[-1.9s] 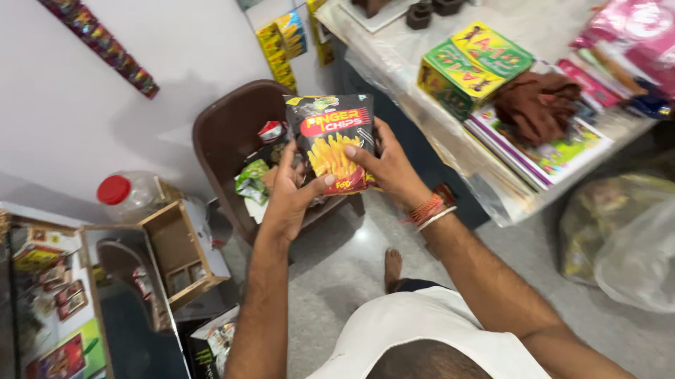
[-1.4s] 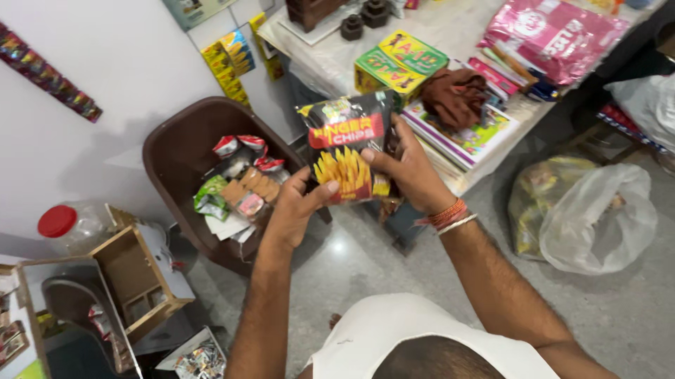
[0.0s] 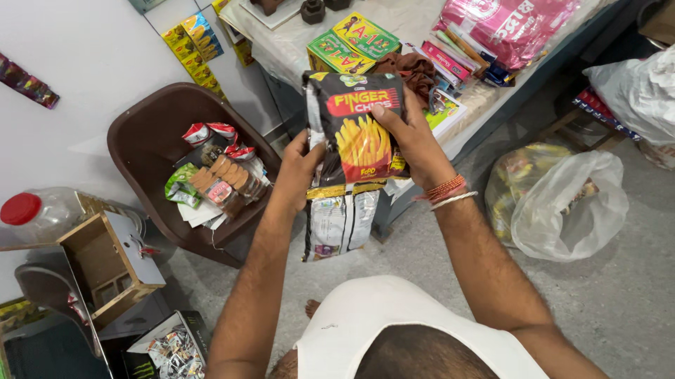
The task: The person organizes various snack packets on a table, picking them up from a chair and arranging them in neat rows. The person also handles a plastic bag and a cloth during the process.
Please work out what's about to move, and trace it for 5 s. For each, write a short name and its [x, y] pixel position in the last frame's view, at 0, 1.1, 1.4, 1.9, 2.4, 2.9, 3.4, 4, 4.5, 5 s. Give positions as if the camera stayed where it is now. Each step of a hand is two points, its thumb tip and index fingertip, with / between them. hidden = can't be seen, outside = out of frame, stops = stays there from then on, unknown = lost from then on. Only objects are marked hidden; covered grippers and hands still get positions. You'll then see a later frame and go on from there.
black Finger Chips packet strip: [355, 132] [352, 120] [371, 132] [426, 137] [509, 132] [550, 46] outside outside outside outside
left hand: [326, 144]/[332, 135] [280, 152]/[327, 138] [305, 128]/[337, 120] [376, 133]/[402, 124] [451, 124]/[484, 118] [493, 50]/[519, 49] outside outside outside outside
right hand: [378, 110]/[383, 80] [379, 128]/[368, 94] [407, 131]/[389, 108] [441, 151]/[466, 92] [542, 140]/[578, 79] [617, 41]/outside outside outside outside outside

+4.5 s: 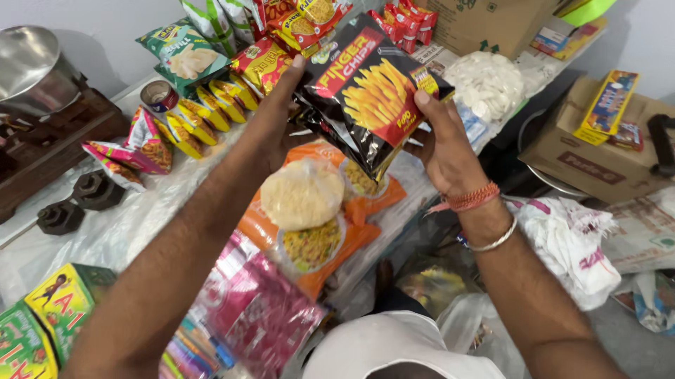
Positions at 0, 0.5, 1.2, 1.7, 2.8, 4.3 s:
black Finger Chips packet strip: [371, 95] [435, 6] [421, 32] [417, 32] [421, 30] [424, 26]
left hand: [297, 62]/[322, 83] outside/[390, 7] [382, 25]/[384, 44] [386, 18]/[385, 31] [397, 26]/[395, 40] [373, 41]/[359, 34]
right hand: [425, 95]/[410, 85] outside/[458, 3] [446, 17]/[460, 17] [440, 23]/[443, 19] [431, 25]/[438, 6] [420, 39]/[425, 4]

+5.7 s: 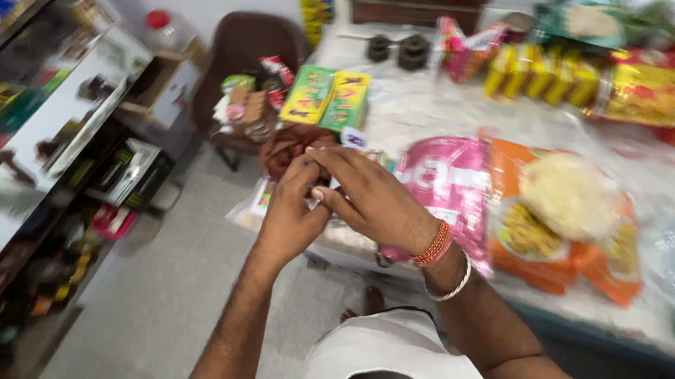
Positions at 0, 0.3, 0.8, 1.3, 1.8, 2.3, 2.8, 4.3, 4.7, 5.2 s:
red Chipseez packet strip: [276, 76] [276, 76] [276, 76] [276, 76] [276, 76] [276, 76] [288, 88] outside [62, 55] [39, 135]
left hand: [325, 198]/[331, 169] [218, 209]/[216, 179] [114, 184]/[114, 160] [143, 115]/[146, 102] [203, 76]/[207, 64] [270, 89]/[273, 82] [295, 78]/[298, 79] outside [37, 4]/outside [34, 84]/[38, 62]
right hand: [320, 198]/[312, 150] [202, 211]/[185, 171] [89, 180]/[78, 150] [114, 103]/[119, 85] [180, 51]/[188, 42] [231, 58]/[243, 56] [233, 63]/[249, 63] [108, 22]/outside [97, 74]/[112, 67] [45, 171]/[89, 167]

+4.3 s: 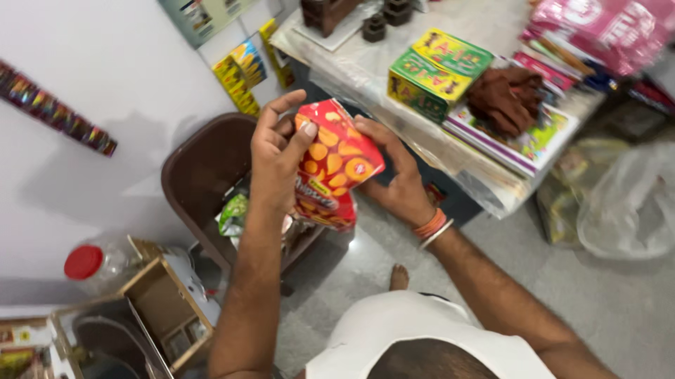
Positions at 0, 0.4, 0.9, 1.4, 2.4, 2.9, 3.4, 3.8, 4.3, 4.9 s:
red Chipseez packet strip: [329, 163] [431, 225] [636, 243] outside [662, 192] [601, 194] [615, 200] [586, 206] outside outside
left hand: [315, 128]/[306, 96] [428, 168]/[413, 111] [628, 163]/[630, 126] [627, 139]/[623, 116] [450, 219]/[447, 208] [471, 177]/[506, 172] [467, 186]/[532, 191] [459, 167]/[523, 171] [611, 190]/[601, 140] outside
right hand: [352, 177]/[363, 127] [488, 177]/[487, 155] outside/[672, 183] [659, 268]/outside [672, 196]/outside outside/[654, 160] [612, 207]/outside [596, 263]/outside outside outside

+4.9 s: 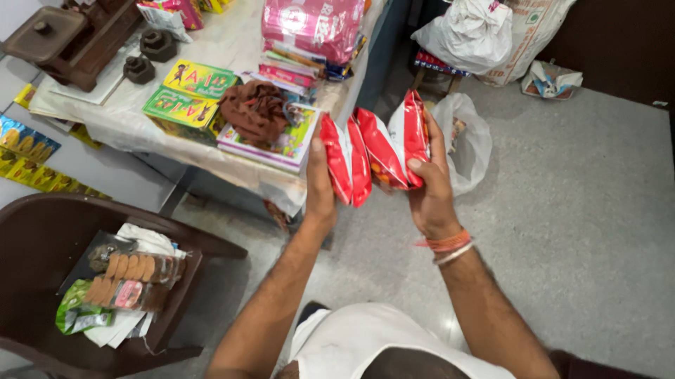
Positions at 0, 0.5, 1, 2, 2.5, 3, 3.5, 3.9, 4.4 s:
red Chipseez packet strip: [374, 149] [389, 68] outside outside outside outside outside outside outside
left hand: [310, 141]/[320, 114] [334, 59]/[334, 40] outside outside outside outside outside outside outside
right hand: [412, 162]/[420, 110] [419, 71]/[420, 39] outside outside outside outside outside outside outside

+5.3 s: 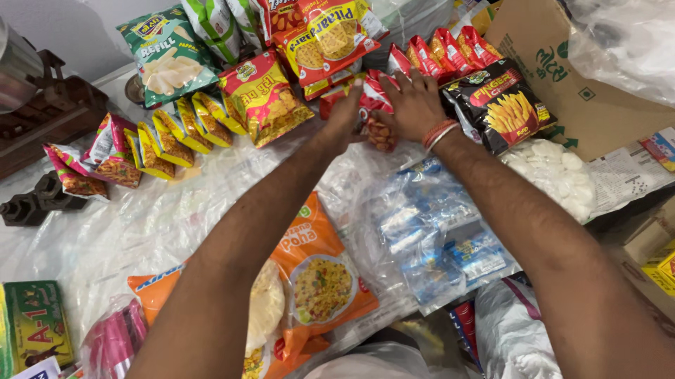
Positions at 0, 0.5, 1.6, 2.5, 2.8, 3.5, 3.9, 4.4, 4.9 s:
left hand: [358, 82]/[358, 95] [352, 85]/[347, 93] [337, 118]/[354, 124] outside outside outside outside outside outside
right hand: [373, 115]/[382, 73] [378, 127]/[412, 87] [344, 140]/[370, 114] outside outside outside outside outside [3, 315]/[10, 300]

